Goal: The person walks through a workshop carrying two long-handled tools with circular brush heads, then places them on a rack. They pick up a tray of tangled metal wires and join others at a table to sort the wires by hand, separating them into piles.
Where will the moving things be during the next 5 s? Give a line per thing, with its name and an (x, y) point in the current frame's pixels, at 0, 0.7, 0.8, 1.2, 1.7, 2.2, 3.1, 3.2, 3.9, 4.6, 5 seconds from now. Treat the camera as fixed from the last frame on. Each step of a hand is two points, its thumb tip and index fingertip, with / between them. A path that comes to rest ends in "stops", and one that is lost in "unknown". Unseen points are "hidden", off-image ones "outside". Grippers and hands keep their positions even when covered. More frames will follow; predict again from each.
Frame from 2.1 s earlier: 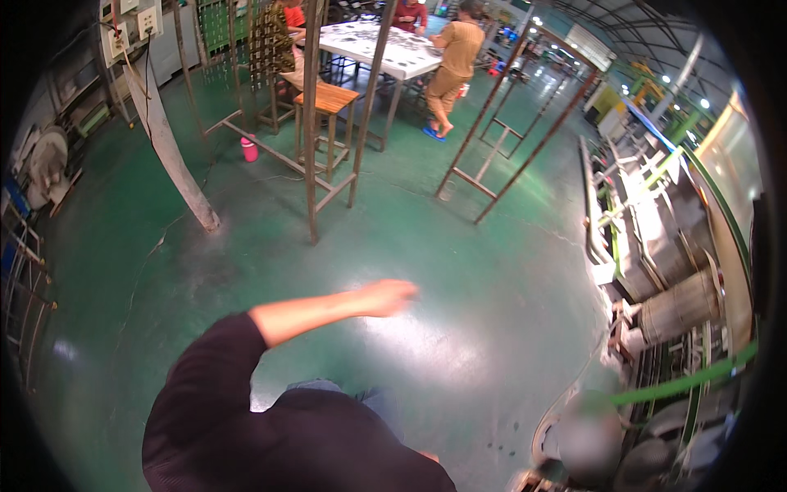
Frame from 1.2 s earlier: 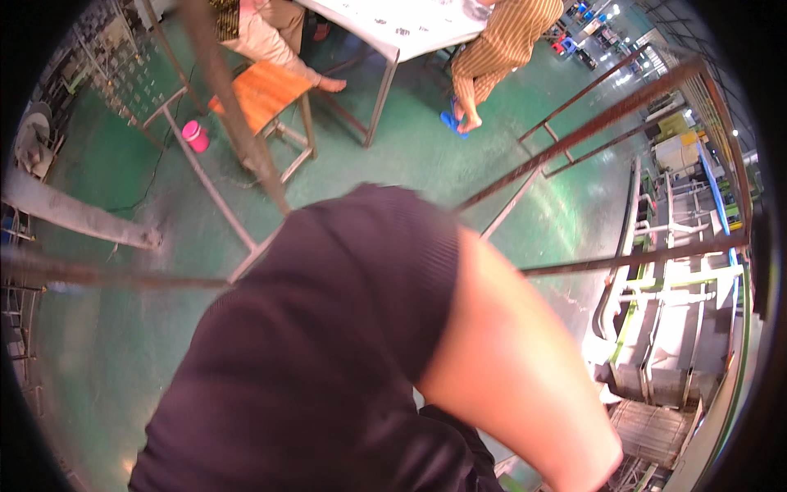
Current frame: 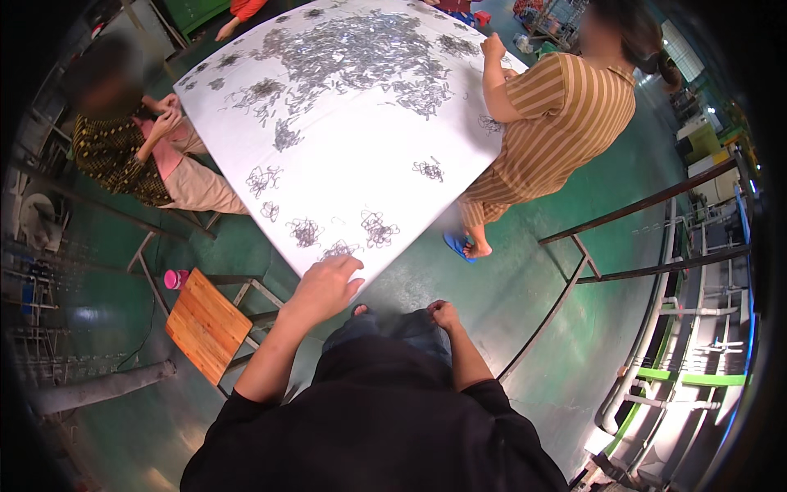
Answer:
left hand: (359, 281)/(357, 269) (478, 238)/(471, 230) (477, 237)/(470, 231) (454, 205)/(456, 191) (540, 42)/(537, 30) (550, 41)/(537, 36) (550, 44)/(526, 29) (543, 43)/(519, 30) (532, 234)/(528, 240) (527, 129)/(513, 129) (515, 127)/(501, 123)
right hand: (433, 310)/(429, 309) (499, 238)/(497, 241) (504, 240)/(503, 244) (466, 246)/(464, 248) (499, 315)/(495, 316) (528, 310)/(523, 314) (558, 218)/(555, 219) (558, 212)/(555, 214) (537, 133)/(533, 133) (498, 101)/(499, 108) (489, 102)/(490, 106)

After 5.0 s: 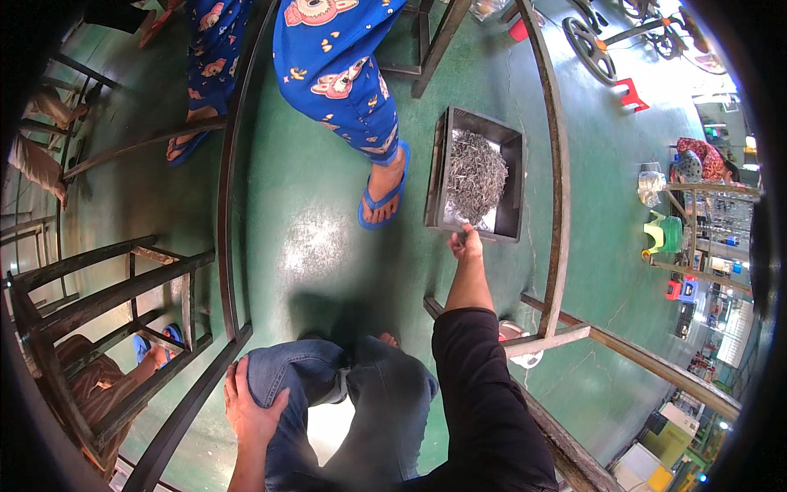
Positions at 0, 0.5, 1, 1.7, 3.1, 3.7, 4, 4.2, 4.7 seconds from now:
black plastic tray with white liner: (476, 173) (453, 224) (411, 283) (354, 486) outside hidden hidden hidden hidden
tangled bundle of metal wires: (476, 175) (451, 217) (399, 262) (333, 482) outside hidden hidden hidden hidden
left hand: (285, 395)/(243, 359) (298, 430)/(254, 396) (319, 485)/(289, 459) outside outside unknown
right hand: (462, 222)/(460, 228) (436, 271)/(434, 264) (431, 355)/(430, 346) outside/(446, 491) outside outside unknown

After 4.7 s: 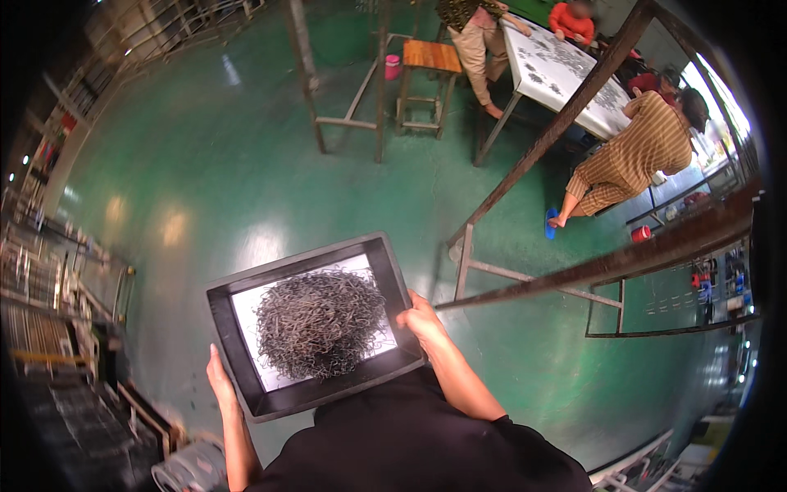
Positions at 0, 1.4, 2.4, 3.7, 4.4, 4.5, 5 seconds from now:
black plastic tray with white liner: (316, 326) (468, 50) (458, 56) (450, 57) (449, 64) (444, 63) (443, 61)
tangled bundle of metal wires: (318, 323) (469, 54) (459, 60) (447, 54) (459, 24) (458, 21) (469, 12)
left hand: (212, 351)/(231, 347) (421, 33)/(411, 47) (419, 43)/(407, 56) (419, 53)/(411, 62) (415, 53)/(404, 62) stops
right hand: (401, 320)/(391, 291) (507, 69)/(506, 66) (493, 69)/(489, 68) (456, 59)/(453, 51) (468, 30)/(469, 21) (470, 26)/(472, 17) (484, 11)/(486, 4)

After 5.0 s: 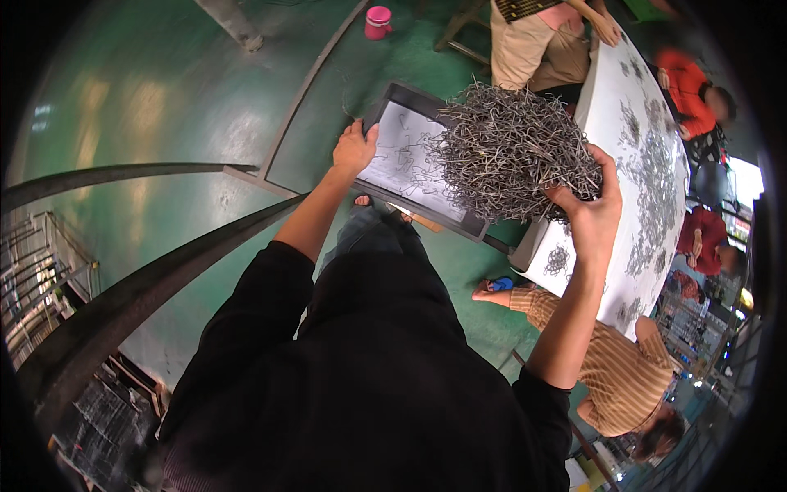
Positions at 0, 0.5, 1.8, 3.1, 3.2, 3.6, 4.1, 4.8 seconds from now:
black plastic tray with white liner: (421, 160) (424, 159) (467, 167) stops
tangled bundle of metal wires: (513, 154) (649, 222) (625, 245) (624, 241) (625, 241) (627, 239) (626, 239) (644, 240)
left hand: (376, 126)/(357, 120) (368, 124)/(349, 115) (650, 225)/(657, 218) (637, 206)/(640, 209) (640, 203)/(643, 205) (610, 185)/(615, 180) (629, 171)/(634, 164) (610, 199)/(603, 198)
right hand: (550, 188)/(579, 151) (674, 259)/(693, 235) (617, 253)/(634, 244) (613, 261)/(630, 246) (613, 262)/(630, 247) (614, 261)/(631, 247) (618, 254)/(636, 241) (651, 251)/(663, 243)

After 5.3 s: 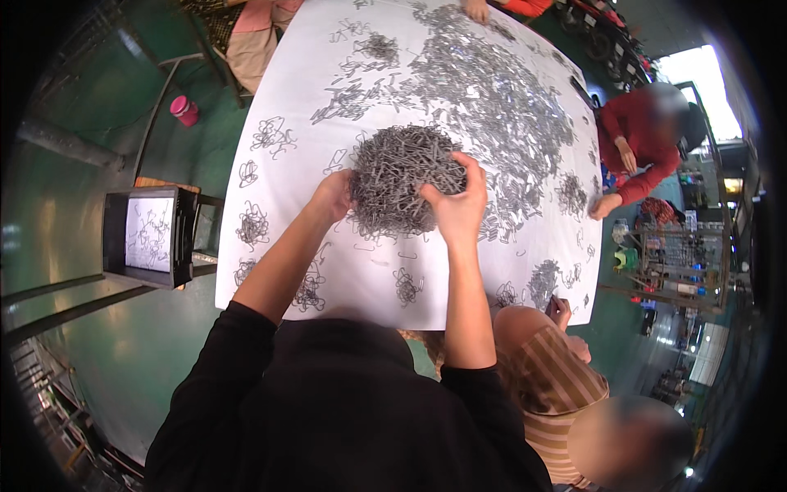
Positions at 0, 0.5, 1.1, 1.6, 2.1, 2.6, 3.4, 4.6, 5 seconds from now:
tangled bundle of metal wires: (407, 180) (410, 163) (428, 168) (410, 170) (448, 172) (412, 164) (407, 177) stops
left hand: (352, 165)/(370, 167) (351, 164)/(358, 165) (350, 180)/(356, 180) (357, 182)/(378, 179) (341, 173)/(348, 174) (380, 141)/(395, 143) (346, 159)/(359, 161) (352, 159)/(366, 160) (362, 149)/(368, 152)
right hand: (425, 184)/(454, 156) (431, 167)/(456, 136) (444, 175)/(475, 144) (433, 179)/(464, 150) (441, 180)/(469, 150) (435, 178)/(464, 141) (421, 180)/(445, 144) (429, 183)/(448, 153) (430, 179)/(449, 148)

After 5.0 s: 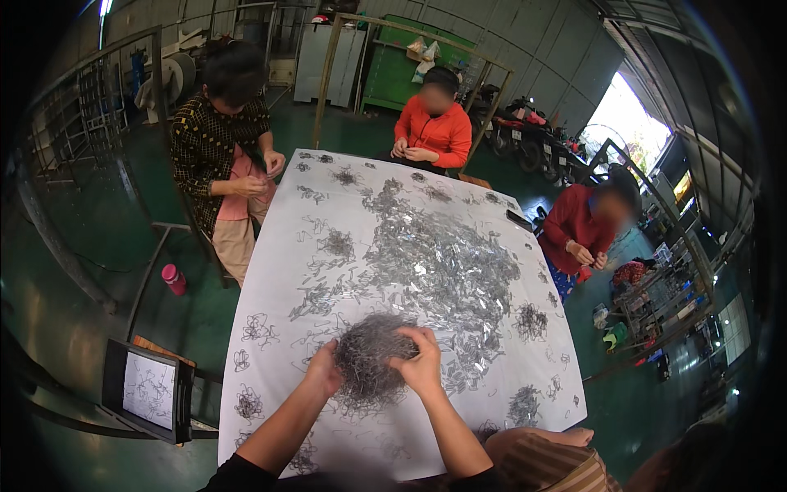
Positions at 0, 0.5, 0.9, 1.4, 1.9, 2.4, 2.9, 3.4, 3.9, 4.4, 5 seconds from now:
tangled bundle of metal wires: (374, 359) (380, 349) (379, 349) (377, 352) (383, 354) (377, 354) (381, 356) (374, 362) (378, 359) (385, 358) (413, 340)
left hand: (334, 340)/(340, 341) (343, 362)/(351, 363) (340, 360)/(348, 357) (331, 345)/(343, 349) (342, 340)/(350, 346) (361, 338)/(373, 343) (359, 344)/(373, 349) (333, 337)/(339, 333) (346, 344)/(366, 345) (347, 338)/(366, 340) (363, 353)/(376, 352)
right hand: (389, 359)/(400, 332) (396, 350)/(415, 324) (394, 351)/(411, 326) (393, 355)/(408, 329) (399, 360)/(409, 332) (404, 359)/(405, 325) (403, 361)/(404, 328) (397, 362)/(403, 331) (396, 359)/(406, 329) (403, 357)/(412, 330) (439, 338)/(461, 305)

